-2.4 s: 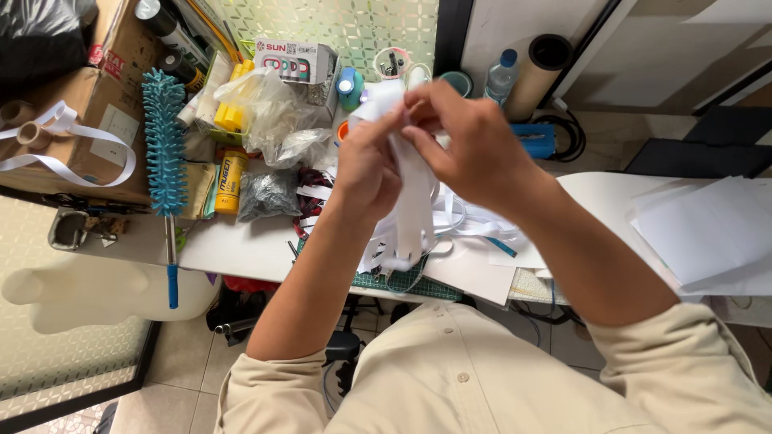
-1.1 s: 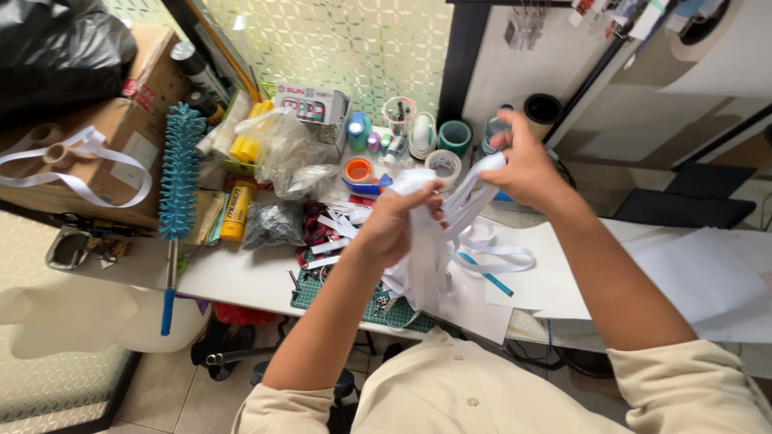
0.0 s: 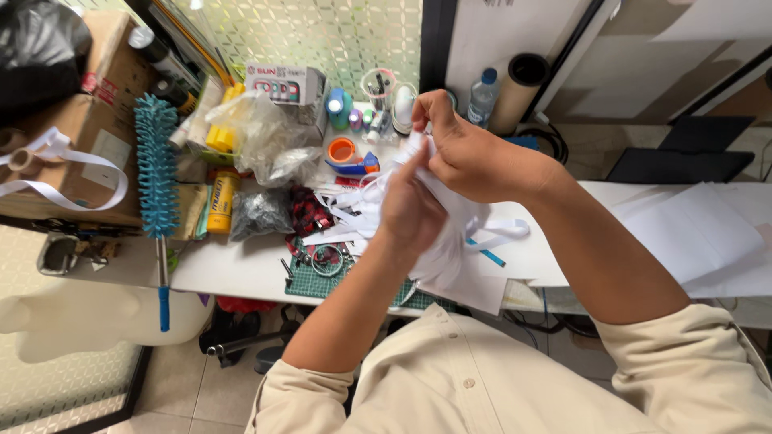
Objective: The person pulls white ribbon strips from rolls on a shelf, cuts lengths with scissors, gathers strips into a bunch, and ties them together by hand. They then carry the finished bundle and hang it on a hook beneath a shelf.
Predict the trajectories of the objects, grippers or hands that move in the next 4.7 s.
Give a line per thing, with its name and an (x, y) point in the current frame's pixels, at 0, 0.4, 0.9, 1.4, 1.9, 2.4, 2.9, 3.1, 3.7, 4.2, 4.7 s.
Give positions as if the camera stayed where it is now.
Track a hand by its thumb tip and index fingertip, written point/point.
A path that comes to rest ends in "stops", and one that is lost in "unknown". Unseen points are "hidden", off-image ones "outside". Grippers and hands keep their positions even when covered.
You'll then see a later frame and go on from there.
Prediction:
large bundle of white ribbon strips: (437, 211) (356, 160) (336, 161) (427, 180) (508, 173) outside outside outside outside outside outside
white ribbon strip: hidden (492, 231) (492, 170) hidden hidden hidden hidden hidden hidden hidden hidden
left hand: (423, 145)/(444, 133) (341, 132)/(351, 101) (310, 113)/(325, 90) (392, 120)/(431, 101) (565, 152)/(568, 132) outside outside outside outside outside outside
right hand: (431, 151)/(422, 114) (504, 221)/(503, 194) (528, 157)/(518, 149) (403, 108)/(408, 93) (618, 150)/(604, 153) outside/(766, 408) outside outside outside outside outside

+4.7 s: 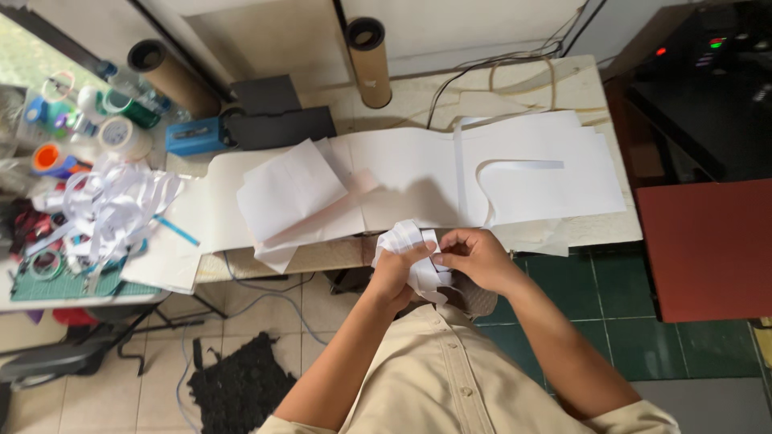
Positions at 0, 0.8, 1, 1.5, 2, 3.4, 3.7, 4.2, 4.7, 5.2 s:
large bundle of white ribbon strips: (413, 253) (395, 258) (399, 251) (411, 234) (398, 244) (395, 245) (397, 246) (404, 242) (397, 246) (397, 249)
white ribbon strip: (434, 251) (562, 3) (486, 147) (485, 146) (485, 146) hidden hidden hidden hidden hidden
white ribbon strip: hidden hidden hidden (454, 240) (530, 84) hidden hidden hidden hidden hidden
white ribbon strip: hidden hidden hidden hidden hidden hidden hidden (450, 244) (531, 83) hidden
left hand: (431, 244)/(427, 236) (414, 260)/(412, 249) (416, 252)/(412, 239) (441, 238)/(441, 231) (417, 242)/(413, 234) (412, 241)/(410, 235) (420, 246)/(413, 238) (429, 244)/(426, 236) (415, 248)/(413, 239) (419, 250)/(417, 242)
right hand: (442, 257)/(442, 251) (590, 31)/(584, 29) (474, 202)/(476, 198) (465, 219)/(467, 214) outside unknown

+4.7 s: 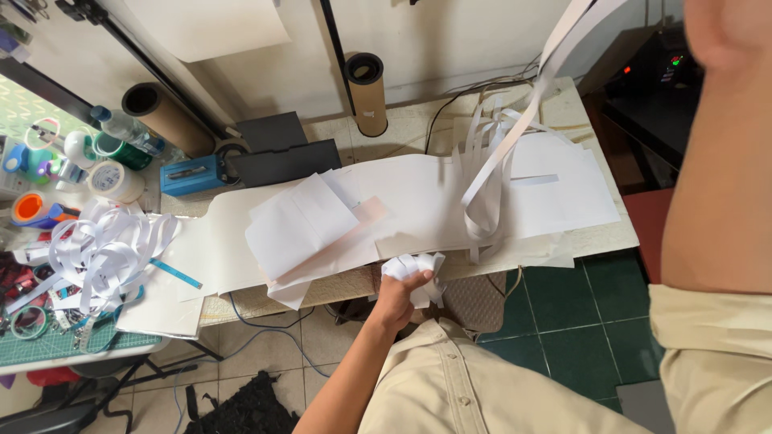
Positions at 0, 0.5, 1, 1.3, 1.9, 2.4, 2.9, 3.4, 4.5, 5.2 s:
large bundle of white ribbon strips: (413, 272) (412, 275) (418, 271) (407, 275) (399, 283) (405, 278) (401, 287) (404, 281) (414, 276) (422, 267)
white ribbon strip: hidden hidden (445, 270) (473, 200) (498, 163) hidden hidden hidden hidden hidden
white ribbon strip: hidden hidden hidden hidden hidden (449, 257) (548, 72) hidden hidden hidden
white ribbon strip: hidden hidden hidden hidden hidden hidden hidden hidden (432, 267) (498, 155)
left hand: (431, 273)/(427, 264) (434, 274)/(431, 267) (448, 276)/(442, 264) (423, 273)/(424, 266) (419, 278)/(413, 272) (435, 281)/(428, 272) (420, 281)/(415, 277) (431, 279)/(425, 273) (441, 276)/(438, 269) (437, 254)/(441, 246)
right hand: (669, 6)/outside (461, 245)/(465, 248) (454, 262)/(457, 254) (529, 155)/(533, 145) (484, 213)/(485, 207) (461, 237)/(459, 240) outside (448, 262)/(451, 265) (444, 255)/(442, 266) (508, 161)/(498, 153)

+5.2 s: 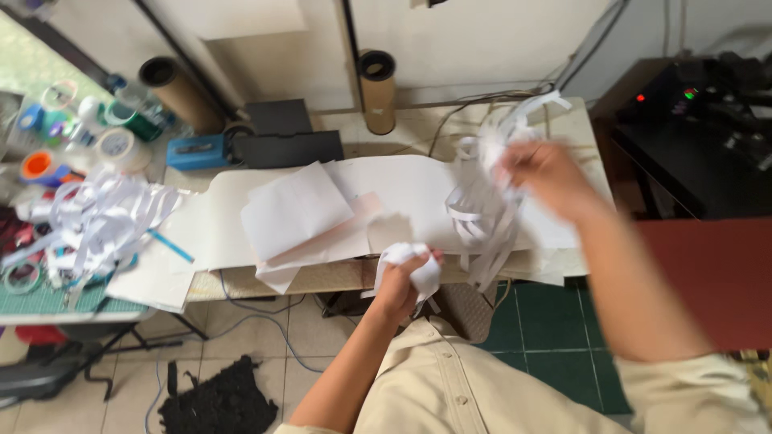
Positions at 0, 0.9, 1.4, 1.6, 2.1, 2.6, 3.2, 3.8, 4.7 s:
large bundle of white ribbon strips: (410, 265) (410, 281) (401, 306) (394, 315) (395, 316) (315, 340) (56, 272) (195, 218) (209, 223)
small bunch of white ribbon strips: hidden hidden hidden hidden hidden hidden hidden (500, 237) (436, 219)
white ribbon strip: hidden (439, 242) (483, 186) (497, 169) hidden hidden hidden hidden hidden
white ribbon strip: hidden hidden hidden hidden (426, 275) (456, 233) (477, 202) hidden hidden
left hand: (426, 255)/(432, 247) (437, 272)/(424, 263) (411, 293)/(402, 282) (402, 302)/(393, 292) (423, 317)/(415, 307) (282, 317)/(285, 320) (34, 191)/(35, 197) (316, 225)/(289, 207) (421, 195)/(438, 207)
right hand: (506, 170)/(497, 161) (461, 241)/(460, 239) unknown

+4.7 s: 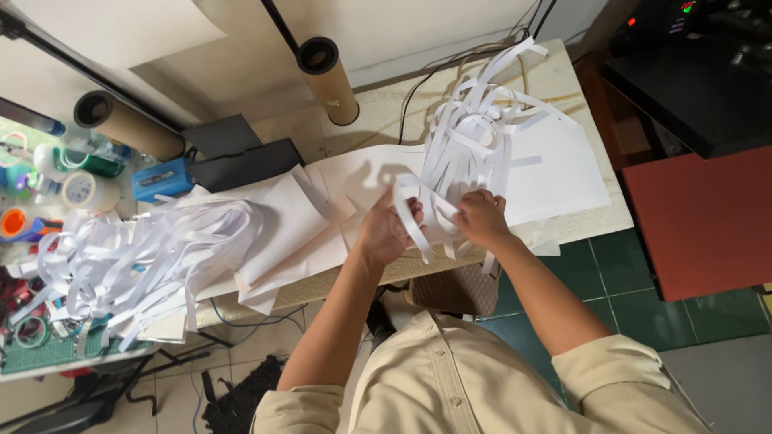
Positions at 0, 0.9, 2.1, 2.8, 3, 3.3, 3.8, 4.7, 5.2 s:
small bunch of white ribbon strips: (416, 207) (433, 226) (396, 235) (424, 252) (427, 257) (423, 263) (437, 245) (411, 249) (429, 251)
left hand: (393, 188)/(414, 197) (409, 182)/(429, 182) (356, 184)/(366, 178) (436, 254)/(445, 266) (436, 267)/(441, 273) (414, 257)/(418, 237) (425, 233)/(436, 233) (395, 213)/(404, 217) (422, 233)/(432, 235)
right hand: (459, 209)/(461, 203) (449, 242)/(459, 211) (420, 268)/(416, 276) (435, 238)/(424, 250) (437, 242)/(427, 250) (432, 248)/(423, 254) (443, 242)/(440, 234) (421, 277)/(420, 290) (431, 256)/(430, 247)

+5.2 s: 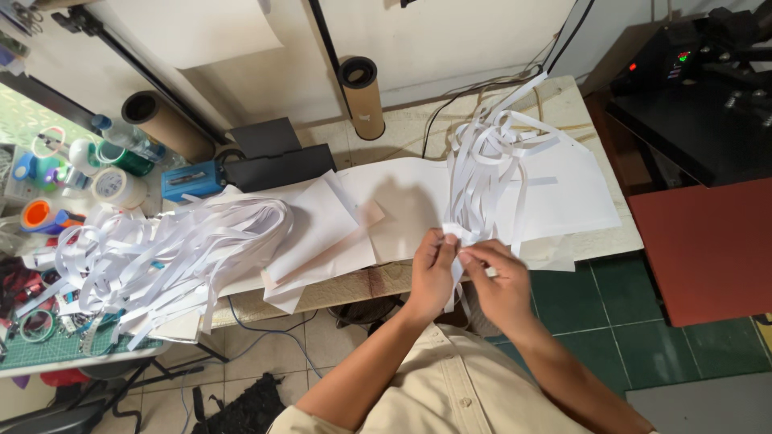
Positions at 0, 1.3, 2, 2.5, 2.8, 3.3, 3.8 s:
small bunch of white ribbon strips: (458, 253) (272, 283) (465, 243) (439, 252) (289, 238) (418, 273) (455, 248)
left hand: (451, 236)/(460, 240) (54, 298)/(74, 286) (458, 240)/(473, 241) (432, 249)/(448, 244) (107, 238)/(117, 241) (398, 244)/(412, 240) (456, 240)/(460, 217)
right hand: (462, 256)/(461, 249) (519, 275)/(507, 266) (467, 252)/(456, 267) (445, 265)/(439, 274) (472, 295)/(473, 297) (522, 169)/(527, 171) (467, 254)/(456, 248)

